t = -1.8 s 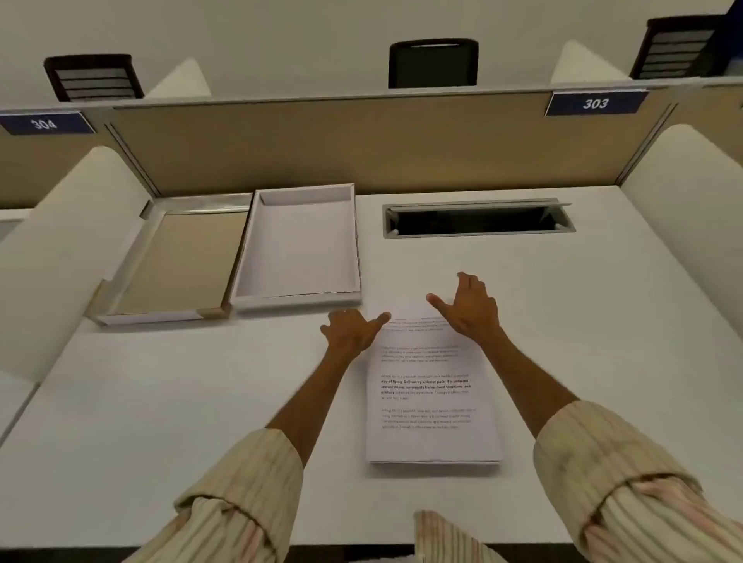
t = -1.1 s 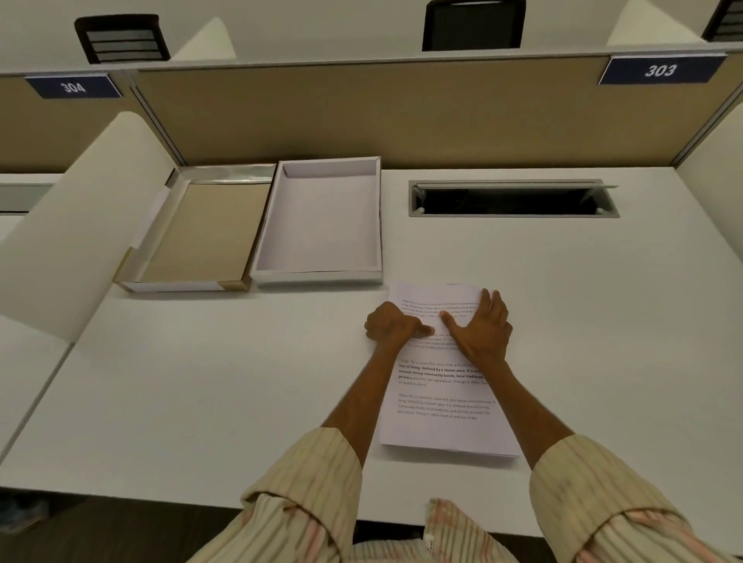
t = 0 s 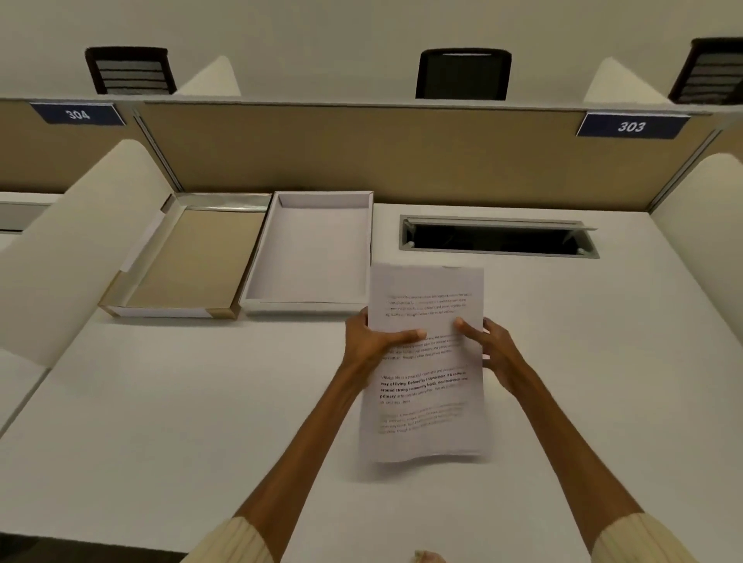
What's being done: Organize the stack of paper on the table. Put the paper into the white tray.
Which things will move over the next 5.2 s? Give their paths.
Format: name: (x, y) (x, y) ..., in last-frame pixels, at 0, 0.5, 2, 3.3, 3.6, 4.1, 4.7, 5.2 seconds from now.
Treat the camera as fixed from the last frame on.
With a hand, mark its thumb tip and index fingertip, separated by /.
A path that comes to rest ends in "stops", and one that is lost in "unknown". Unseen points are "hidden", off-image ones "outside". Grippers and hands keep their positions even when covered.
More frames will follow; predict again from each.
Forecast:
stack of printed paper: (425, 360) (426, 322) (424, 328) (313, 249) stops
left hand: (425, 336)/(405, 315) (406, 306)/(381, 276) (396, 361)/(380, 333) (292, 267)/(283, 263) (292, 264)/(283, 260) (281, 271)/(270, 275) (271, 261)/(265, 268) (166, 291)/(125, 302)
right hand: (459, 320)/(461, 315) (458, 315)/(474, 290) (435, 371)/(443, 345) (324, 254)/(344, 260) (324, 256)/(346, 264) (341, 262)/(356, 262) (338, 267)/(355, 257) (235, 269)/(253, 247)

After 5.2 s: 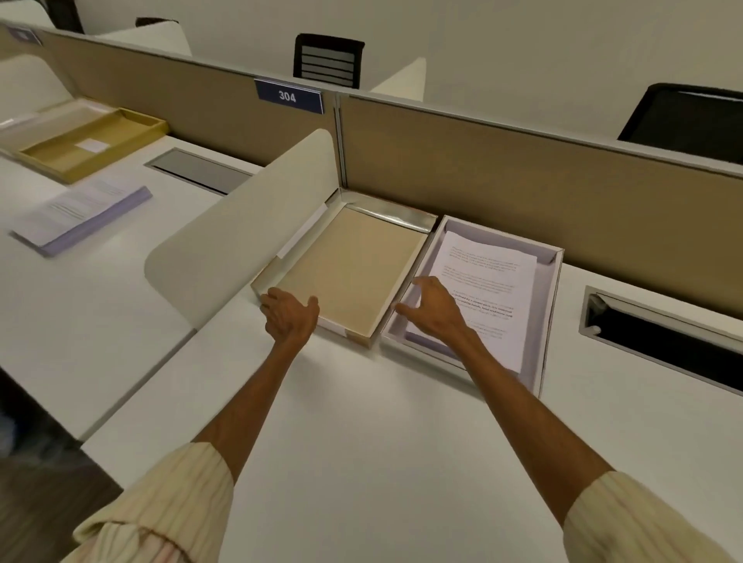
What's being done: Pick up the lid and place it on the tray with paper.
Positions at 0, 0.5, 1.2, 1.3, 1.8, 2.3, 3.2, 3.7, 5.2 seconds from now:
gold box lid: (348, 265) (345, 261) (347, 247) (347, 241) (387, 226) (426, 229) (478, 274) (478, 300) (470, 316)
left hand: (315, 301)/(275, 298) (313, 308)/(273, 307) (319, 299)/(295, 283) (324, 297)/(292, 274) (377, 300)/(341, 258) (364, 285)/(365, 291) (417, 296)/(389, 308) (419, 328)/(383, 325) (436, 236)/(431, 247)
right hand: (392, 304)/(414, 282) (342, 338)/(351, 316) (340, 324)/(352, 318) (338, 311)/(352, 301) (365, 180)/(390, 180) (399, 217)/(446, 193) (539, 284)/(552, 295) (536, 336)/(552, 346) (566, 267)/(556, 284)

